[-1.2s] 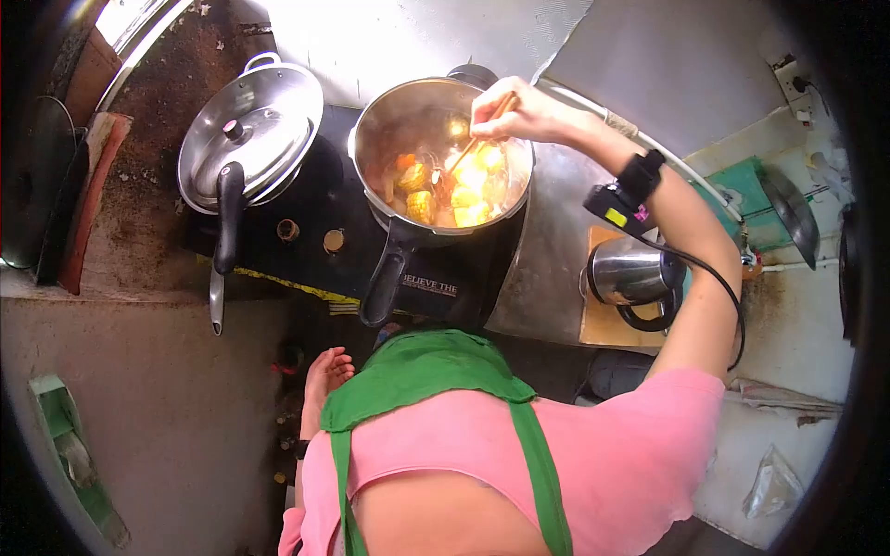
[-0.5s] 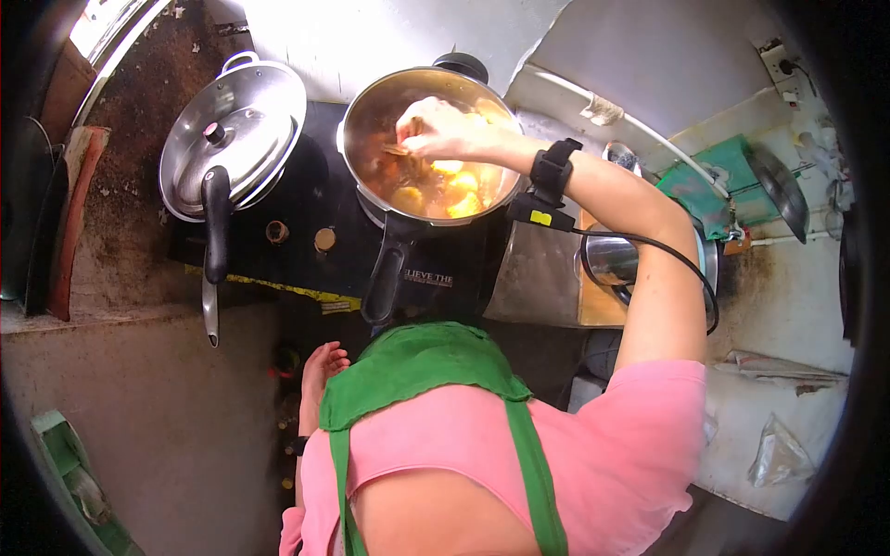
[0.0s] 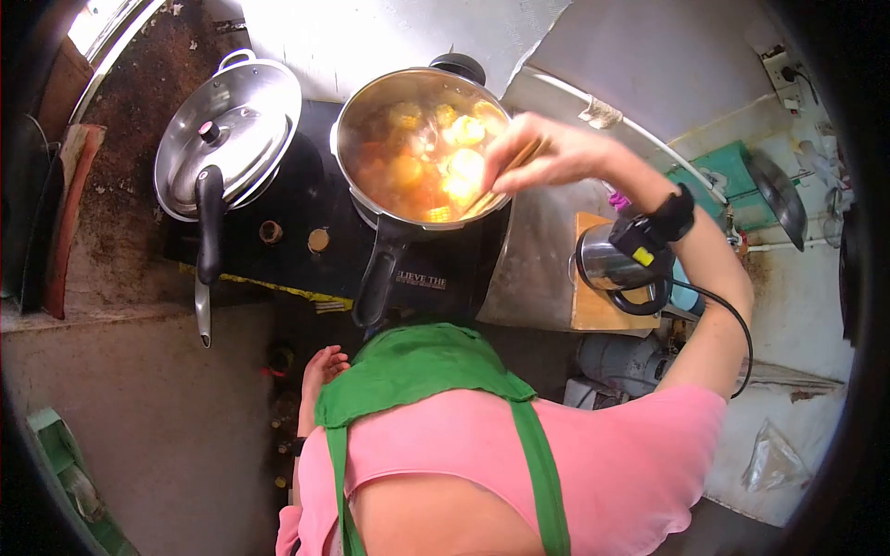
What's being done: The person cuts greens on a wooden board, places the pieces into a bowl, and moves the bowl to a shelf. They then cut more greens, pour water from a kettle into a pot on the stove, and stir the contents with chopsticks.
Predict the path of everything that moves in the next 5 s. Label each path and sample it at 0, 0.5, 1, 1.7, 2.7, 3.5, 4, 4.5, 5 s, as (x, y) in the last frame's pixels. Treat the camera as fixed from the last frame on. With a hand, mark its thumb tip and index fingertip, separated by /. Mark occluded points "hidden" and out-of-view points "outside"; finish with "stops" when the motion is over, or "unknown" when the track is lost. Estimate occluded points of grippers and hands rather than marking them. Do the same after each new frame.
pair of wooden chopsticks: (502, 178) (447, 150) (458, 98) (474, 187) (404, 99) (473, 142) (512, 150) (463, 151) (563, 167)
right hand: (503, 187)/(495, 188) (461, 157)/(450, 153) (453, 99)/(457, 100) (475, 194)/(471, 195) (400, 96)/(400, 96) (475, 115)/(472, 127) (504, 140)/(500, 145) (470, 161)/(468, 158) (551, 175)/(549, 174)

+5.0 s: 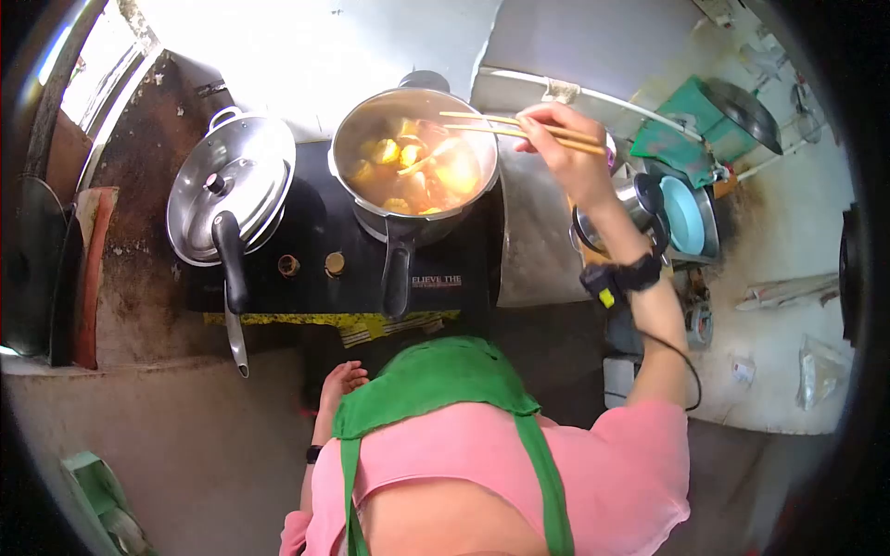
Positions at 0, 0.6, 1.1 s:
pair of wooden chopsticks: (526, 131) (619, 285) (717, 272)
left hand: (347, 361)/(357, 363) (405, 352)/(412, 356) (493, 378)/(498, 383)
right hand: (518, 140)/(517, 140) (654, 306)/(643, 296) (724, 289)/(720, 285)

